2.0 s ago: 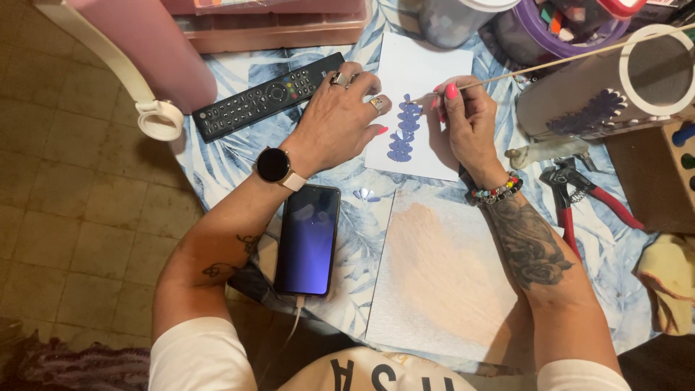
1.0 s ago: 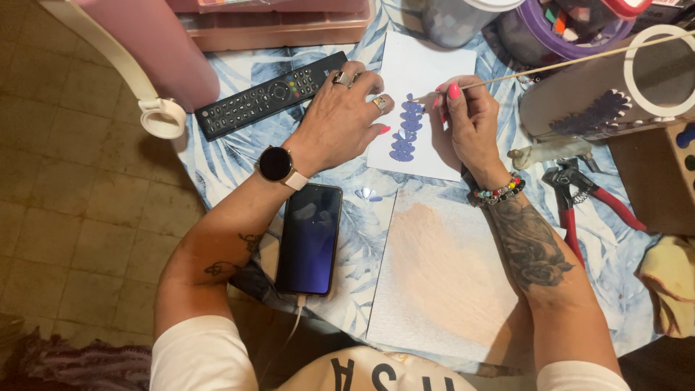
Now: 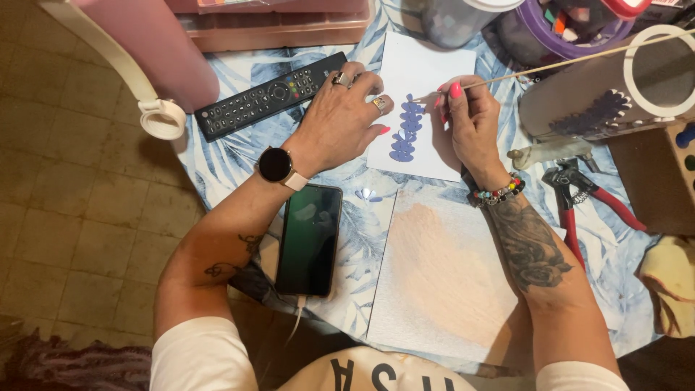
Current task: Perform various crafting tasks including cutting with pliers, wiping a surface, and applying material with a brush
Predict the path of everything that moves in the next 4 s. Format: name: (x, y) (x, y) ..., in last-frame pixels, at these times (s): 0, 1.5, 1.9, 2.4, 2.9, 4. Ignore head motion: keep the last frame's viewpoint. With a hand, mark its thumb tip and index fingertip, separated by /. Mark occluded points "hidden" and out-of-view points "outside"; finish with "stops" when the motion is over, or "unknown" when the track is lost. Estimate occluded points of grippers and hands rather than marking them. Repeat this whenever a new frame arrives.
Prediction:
long thin wooden skewer: (556, 65) (557, 71) (557, 69) (556, 67) (556, 71) (671, 116)
right hand: (454, 87)/(442, 91) (462, 84)/(450, 89) (458, 84)/(446, 88) (458, 84)/(446, 89) (456, 85)/(444, 87) (597, 229)/(599, 246)

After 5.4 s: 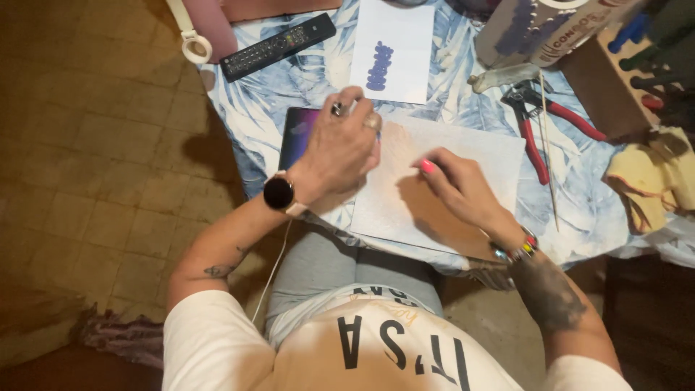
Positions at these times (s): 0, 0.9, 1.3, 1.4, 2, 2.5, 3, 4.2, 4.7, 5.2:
left hand: (373, 146)/(369, 129) (427, 224)/(420, 195) (427, 263)/(431, 226) (427, 265)/(429, 227) (422, 273)/(427, 226) (421, 273)/(425, 225) (422, 272)/(426, 224) (429, 225)/(433, 212) (423, 226)/(436, 207) (424, 227)/(432, 209)
right hand: (423, 163)/(418, 169) (442, 188)/(446, 201) (450, 216)/(456, 217) (431, 198)/(438, 199) (466, 230)/(473, 231) (426, 194)/(434, 199) (391, 150)/(400, 152) (441, 204)/(443, 228) (436, 209)/(440, 232) (437, 212)/(440, 235)

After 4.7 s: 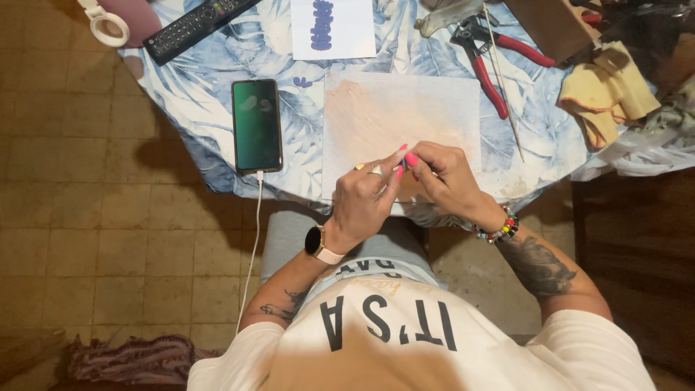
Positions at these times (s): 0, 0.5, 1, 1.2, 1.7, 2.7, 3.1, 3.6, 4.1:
left hand: (396, 174)/(406, 152) (397, 176)/(402, 154) (403, 177)/(398, 155) (399, 194)/(389, 168) (393, 203)/(385, 170) (388, 167)/(388, 156) (394, 176)/(387, 160) (389, 205)/(380, 171) (388, 208)/(379, 173)
right hand: (406, 154)/(414, 178) (407, 157)/(414, 181) (409, 159)/(411, 172) (435, 165)/(441, 165) (343, 101)/(362, 113) (397, 156)/(403, 168) (402, 158)/(408, 167) (400, 163)/(404, 161) (407, 171)/(403, 166)

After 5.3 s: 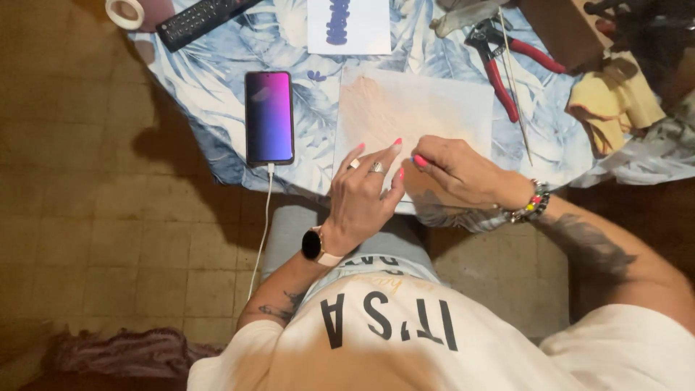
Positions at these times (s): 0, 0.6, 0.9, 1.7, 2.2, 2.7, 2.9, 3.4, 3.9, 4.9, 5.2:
left hand: (401, 175)/(400, 150) (407, 171)/(408, 162) (405, 190)/(398, 168) (400, 201)/(393, 168) (396, 167)/(403, 142) (396, 170)/(401, 154) (399, 171)/(404, 157) (403, 195)/(397, 170) (399, 203)/(391, 174) (400, 209)/(394, 171) (419, 184)/(421, 153)
right hand: (422, 165)/(423, 169) (416, 159)/(417, 173) (455, 168)/(463, 170) (458, 176)/(462, 171) (409, 151)/(415, 168) (409, 150)/(414, 169) (410, 153)/(413, 168) (457, 177)/(461, 175) (365, 117)/(375, 119) (472, 181)/(473, 176) (439, 163)/(442, 174)

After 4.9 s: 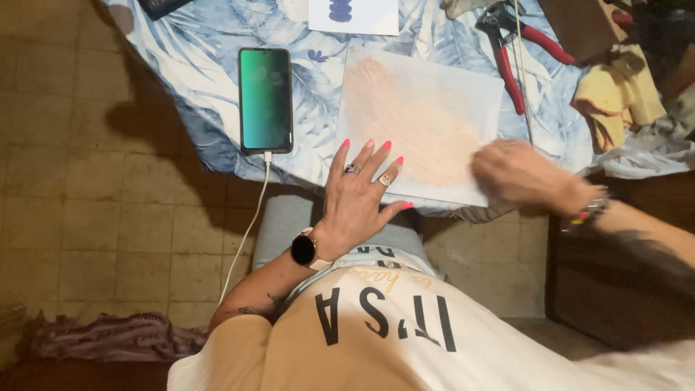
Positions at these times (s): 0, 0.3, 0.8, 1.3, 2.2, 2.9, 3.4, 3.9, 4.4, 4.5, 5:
left hand: (407, 204)/(402, 164) (431, 180)/(436, 148) (434, 177)/(438, 156) (432, 172)/(435, 157) (414, 195)/(410, 169) (412, 204)/(408, 169) (435, 178)/(443, 157) (428, 175)/(435, 160) (426, 176)/(433, 160) (426, 176)/(432, 161) (428, 179)/(431, 166)
right hand: (479, 174)/(479, 169) (451, 157)/(452, 168) (435, 162)/(437, 179) (435, 159)/(438, 187) (460, 168)/(467, 171) (482, 177)/(485, 176) (449, 164)/(445, 180) (445, 162)/(441, 180) stops

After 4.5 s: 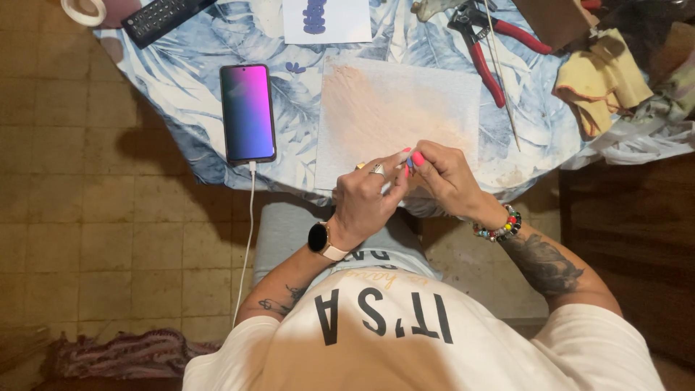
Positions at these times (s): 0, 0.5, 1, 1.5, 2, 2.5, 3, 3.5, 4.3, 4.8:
small blue petal-shaped mosaic piece: (409, 163) (410, 164) hidden hidden hidden (401, 149) (403, 151) (402, 151) (395, 149) (390, 149)
left hand: (400, 173)/(404, 157) (402, 175)/(403, 162) (402, 195)/(395, 164) (399, 206)/(391, 163) (401, 174)/(397, 144) (390, 157)/(398, 137) (394, 157)/(399, 144) (392, 160)/(395, 153) (389, 156)/(390, 149) (385, 157)/(385, 148)
right hand: (416, 156)/(417, 175) (416, 157)/(416, 176) (449, 163)/(455, 166) (340, 90)/(352, 93) (437, 156)/(438, 154) (405, 152)/(412, 157) (406, 149)/(409, 158) (407, 146)/(410, 156) (408, 134)/(404, 137) (395, 151)/(392, 145)

